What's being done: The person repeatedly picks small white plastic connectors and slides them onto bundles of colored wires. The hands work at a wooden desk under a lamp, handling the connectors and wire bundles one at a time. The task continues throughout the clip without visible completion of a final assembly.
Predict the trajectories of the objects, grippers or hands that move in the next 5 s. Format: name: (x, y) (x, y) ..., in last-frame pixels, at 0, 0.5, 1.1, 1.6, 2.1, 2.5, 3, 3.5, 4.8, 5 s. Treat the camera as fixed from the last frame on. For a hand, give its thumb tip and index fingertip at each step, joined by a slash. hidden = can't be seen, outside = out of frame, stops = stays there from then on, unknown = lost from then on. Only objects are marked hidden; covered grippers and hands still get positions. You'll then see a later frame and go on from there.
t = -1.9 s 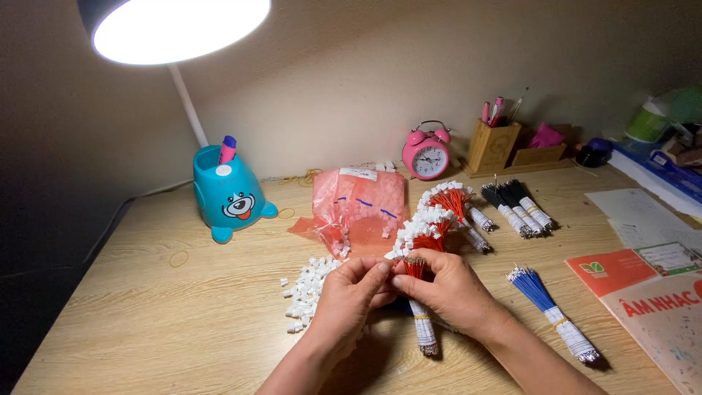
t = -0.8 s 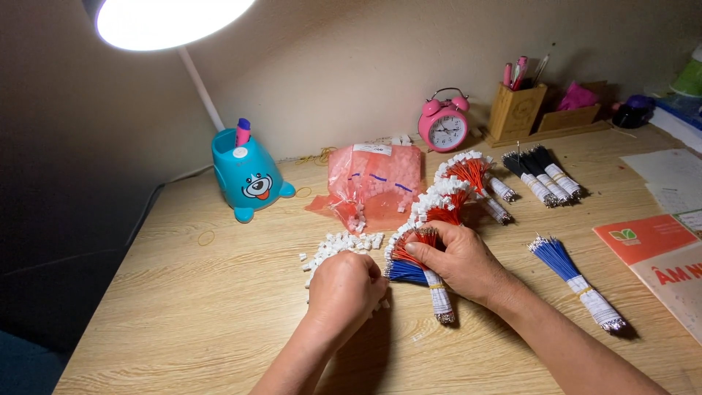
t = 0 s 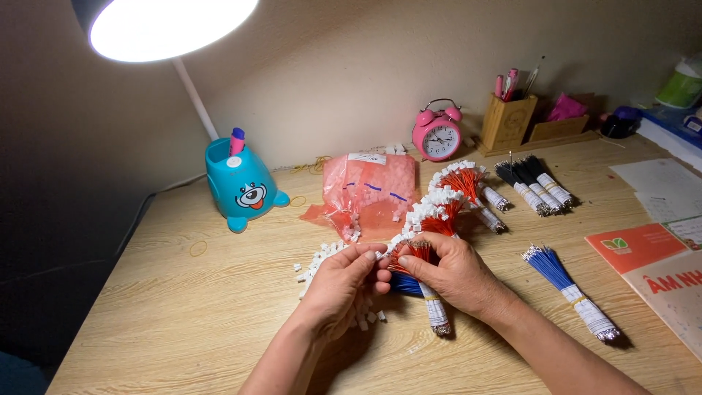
right hand: (400, 260)/(397, 257) (398, 263)/(401, 260) (400, 264)/(402, 260) stops

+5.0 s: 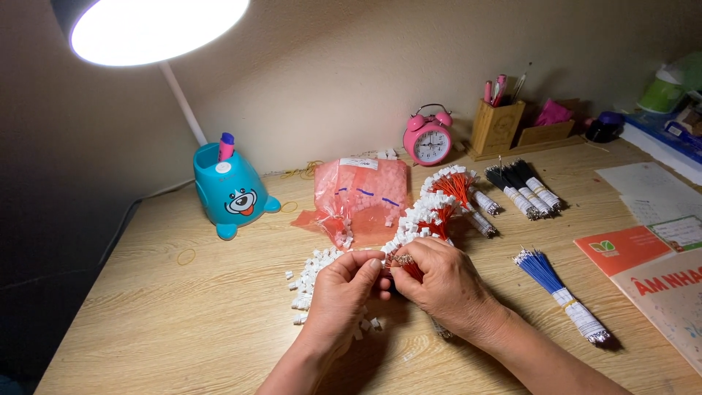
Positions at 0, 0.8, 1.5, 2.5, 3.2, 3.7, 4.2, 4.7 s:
left hand: (379, 261)/(385, 256) (381, 265)/(389, 260) (388, 256)/(388, 246) (377, 264)/(374, 278) (355, 299)/(364, 290) (359, 292)/(359, 288) (371, 254)/(370, 247) (363, 259)/(365, 253)
right hand: (395, 267)/(400, 267) (393, 268)/(400, 266) (396, 264)/(387, 259) (394, 270)/(399, 267) (395, 264)/(394, 259) stops

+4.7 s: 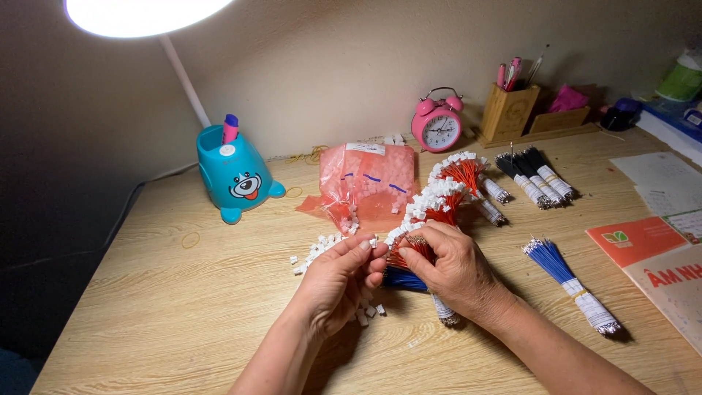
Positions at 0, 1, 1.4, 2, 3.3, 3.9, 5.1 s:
small white plastic connector: (373, 242) (381, 246) (383, 247) (392, 247) hidden hidden hidden
left hand: (369, 245)/(371, 240) (376, 249)/(380, 239) (377, 249)/(382, 238) (388, 247)/(395, 240) (391, 244)/(394, 242) (389, 250)/(393, 247) (381, 256)/(381, 257)

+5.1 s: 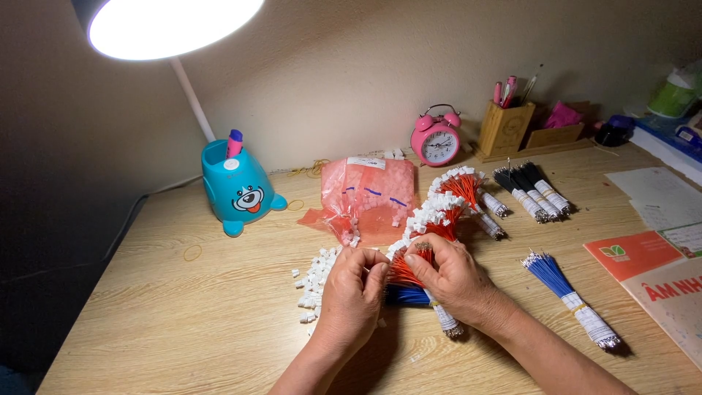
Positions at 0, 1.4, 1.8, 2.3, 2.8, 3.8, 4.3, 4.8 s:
left hand: (383, 268)/(383, 269) (380, 317)/(381, 308) (376, 319)/(379, 315) (385, 288)/(389, 288) (383, 267)/(391, 255) (387, 273)/(386, 259) (385, 271)/(384, 260) (394, 273)/(393, 265)
right hand: (409, 258)/(410, 253) (402, 264)/(408, 263) (403, 263)/(410, 263) (401, 265)/(406, 263) (400, 266)/(407, 264) (396, 274)/(403, 270) stops

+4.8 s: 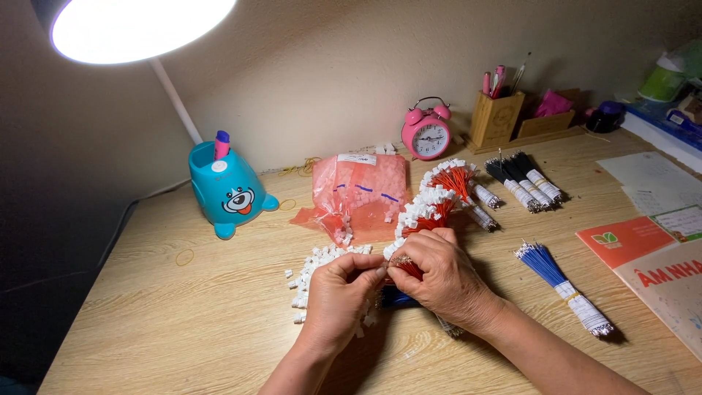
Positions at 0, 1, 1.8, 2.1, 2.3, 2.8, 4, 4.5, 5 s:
left hand: (386, 270)/(386, 262) (388, 260)/(391, 254) (380, 262)/(386, 261) (377, 263)/(383, 262) (378, 263)/(384, 264) (355, 276)/(357, 267) (381, 266)/(383, 259) stops

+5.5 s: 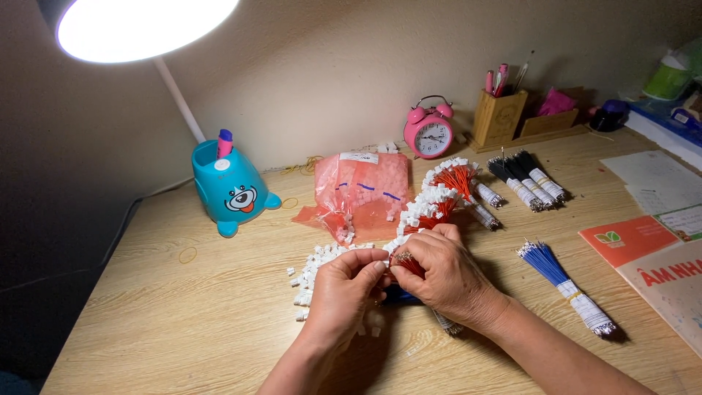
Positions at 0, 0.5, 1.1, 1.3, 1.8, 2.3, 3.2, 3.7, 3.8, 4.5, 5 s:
small white plastic connector: hidden hidden hidden hidden hidden hidden (374, 252) (376, 258) (377, 256) (382, 264) (382, 262)
left hand: (385, 263)/(388, 258) (387, 262)/(390, 259) (387, 256)/(391, 244) (389, 258)/(393, 252) (385, 257)/(389, 258) (367, 261)/(366, 257) (369, 254)/(372, 246) (372, 259)/(372, 247) (372, 258)/(372, 246) (382, 268)/(380, 250) (381, 265)/(378, 251)

